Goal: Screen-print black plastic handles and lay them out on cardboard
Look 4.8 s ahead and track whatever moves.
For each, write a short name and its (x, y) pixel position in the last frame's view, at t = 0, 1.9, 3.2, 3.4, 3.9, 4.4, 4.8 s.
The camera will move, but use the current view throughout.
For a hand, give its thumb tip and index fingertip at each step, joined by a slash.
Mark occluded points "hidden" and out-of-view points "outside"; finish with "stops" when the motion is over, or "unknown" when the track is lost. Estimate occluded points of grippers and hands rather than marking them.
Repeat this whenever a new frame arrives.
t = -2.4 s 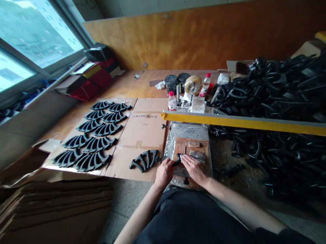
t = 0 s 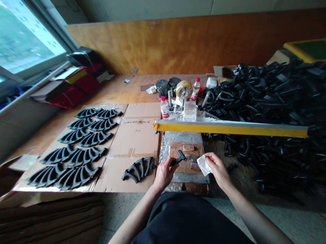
screen-printing frame with yellow edge: (214, 125) (214, 125) (204, 163) (198, 162) (193, 158) (195, 159) (208, 135)
ink-covered squeegee: (190, 110) (190, 110) (190, 110) (190, 110) (191, 165) (187, 151) (187, 112)
black plastic handle: (178, 159) (229, 160) hidden hidden hidden hidden (191, 159)
left hand: (177, 165)/(176, 163) (151, 142)/(150, 140) (166, 154)/(168, 149) (171, 161)/(167, 152) (171, 161)/(168, 154) (171, 161)/(168, 153) (160, 128)/(167, 126)
right hand: (205, 158)/(204, 158) (227, 167)/(229, 168) (218, 141)/(214, 138) (200, 136)/(199, 127) (195, 162)/(192, 165) (187, 153)/(183, 150) (219, 130)/(218, 131)

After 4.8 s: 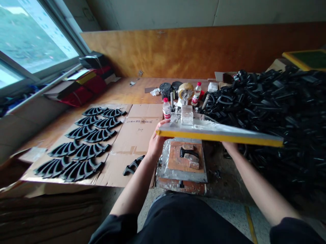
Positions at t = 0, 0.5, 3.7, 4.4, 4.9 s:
screen-printing frame with yellow edge: (204, 129) (208, 120) stops
white tissue: hidden hidden (175, 148) (172, 160) (178, 164)
black plastic handle: (189, 152) (184, 156) (174, 165) (172, 168) (173, 165)
left hand: (162, 124)/(168, 123) (186, 161)/(190, 163) (173, 162)/(171, 162) (172, 172)/(173, 170) (171, 173)/(173, 171)
right hand: (218, 130)/(217, 132) (188, 158)/(189, 159) (176, 146)/(176, 147) (179, 164)/(171, 162) (181, 167)/(173, 166)

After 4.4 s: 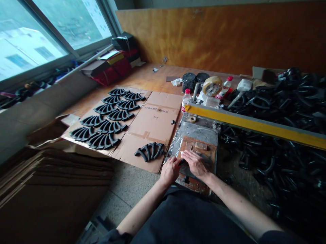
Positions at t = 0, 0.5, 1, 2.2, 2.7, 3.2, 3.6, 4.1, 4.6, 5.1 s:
screen-printing frame with yellow edge: (244, 122) (244, 122) (244, 122) (244, 122) (244, 122) (244, 122) (244, 122) (244, 122) (216, 156) (208, 153)
ink-covered squeegee: (212, 103) (212, 103) (212, 103) (212, 103) (212, 103) (212, 103) (212, 103) (212, 103) (212, 103) (202, 138)
white tissue: (183, 154) (188, 159) (203, 164) (173, 112) hidden hidden hidden hidden hidden hidden
black plastic handle: (181, 162) (182, 159) (182, 160) hidden hidden (231, 180) stops
black plastic handle: hidden hidden hidden hidden hidden (324, 119) (254, 136) (198, 150) hidden hidden
left hand: (180, 166)/(181, 164) (179, 166)/(181, 165) (180, 166)/(182, 163) (174, 109)/(173, 107) (182, 105)/(182, 104) (170, 128)/(168, 127) (169, 143)/(167, 141) (183, 122)/(182, 121) (181, 137)/(184, 136) (182, 150)/(181, 144)
right hand: (189, 160)/(181, 156) (190, 164)/(183, 160) (205, 160)/(199, 159) (228, 156)/(227, 159) unknown

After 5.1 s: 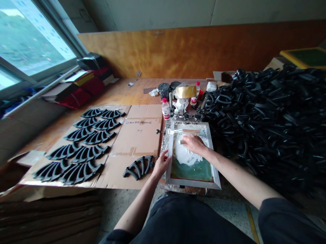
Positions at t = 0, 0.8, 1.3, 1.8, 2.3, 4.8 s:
screen-printing frame with yellow edge: (191, 153) (193, 154) (208, 124) (211, 121) stops
ink-covered squeegee: (185, 140) (186, 138) (188, 112) stops
bunch of black plastic handles: (140, 167) (140, 167) (140, 167) (140, 167) (140, 166) (130, 105)
black plastic handle: hidden hidden (187, 152) (147, 172) (124, 173) (122, 107)
left hand: (171, 157)/(169, 151) (170, 155)/(168, 148) (163, 123)/(169, 124) (146, 170)/(150, 171) (132, 169)/(132, 176) (138, 113)/(134, 108)
right hand: (184, 144)/(184, 144) (184, 143)/(181, 136) (195, 151)/(198, 151) (212, 146)/(205, 146) (236, 140)/(232, 139) unknown

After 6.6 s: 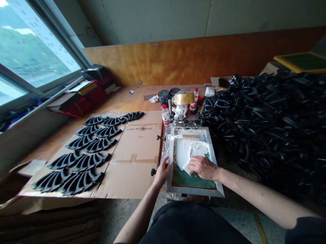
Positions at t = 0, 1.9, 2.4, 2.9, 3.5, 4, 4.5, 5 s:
screen-printing frame with yellow edge: (193, 159) (204, 126) (204, 126) (196, 161) (192, 159) (193, 159) (203, 135) (201, 128)
ink-covered squeegee: (190, 167) (187, 116) (187, 116) (187, 116) (188, 165) (189, 160) (188, 118) (188, 118)
black plastic handle: hidden (237, 146) (187, 159) hidden hidden hidden (189, 159) (175, 169)
left hand: (171, 163)/(169, 157) (151, 168)/(146, 175) (160, 128)/(166, 130) (168, 162)/(169, 156) (170, 167)/(169, 160) (170, 166)/(168, 160) (159, 131)/(168, 132) (176, 167)/(180, 173)
right hand: (191, 167)/(191, 169) (236, 148)/(235, 145) (189, 160)/(184, 159) (216, 143)/(215, 140) (193, 164)/(190, 166) (188, 162)/(185, 160) (214, 138)/(214, 139) (188, 164)/(189, 166)

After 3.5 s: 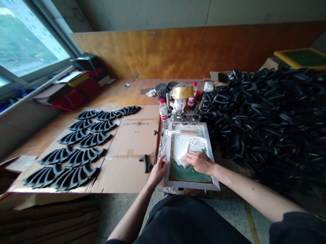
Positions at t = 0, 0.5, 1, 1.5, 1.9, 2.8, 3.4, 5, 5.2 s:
screen-printing frame with yellow edge: (190, 154) (190, 154) (202, 131) (200, 123) (200, 123) (194, 155) (190, 153) (204, 121) (204, 121)
ink-covered squeegee: (186, 161) (187, 155) (187, 113) (187, 113) (187, 113) (187, 113) (185, 159) (185, 111) (185, 111)
black plastic handle: hidden hidden (187, 154) (172, 164) (139, 164) stops
black plastic handle: hidden hidden hidden hidden (214, 144) hidden hidden hidden (132, 173)
left hand: (168, 162)/(166, 156) (168, 161)/(166, 155) (157, 126)/(166, 126) (174, 162)/(178, 168) (146, 168)/(143, 174) (165, 153)/(167, 149) (169, 160)/(167, 154) unknown
right hand: (191, 159)/(187, 161) (185, 157)/(182, 155) (212, 133)/(212, 134) (185, 159)/(186, 161) (213, 149)/(214, 143) (213, 144)/(212, 142) (190, 158)/(187, 159) (191, 158)/(191, 158) (219, 147)/(220, 141)

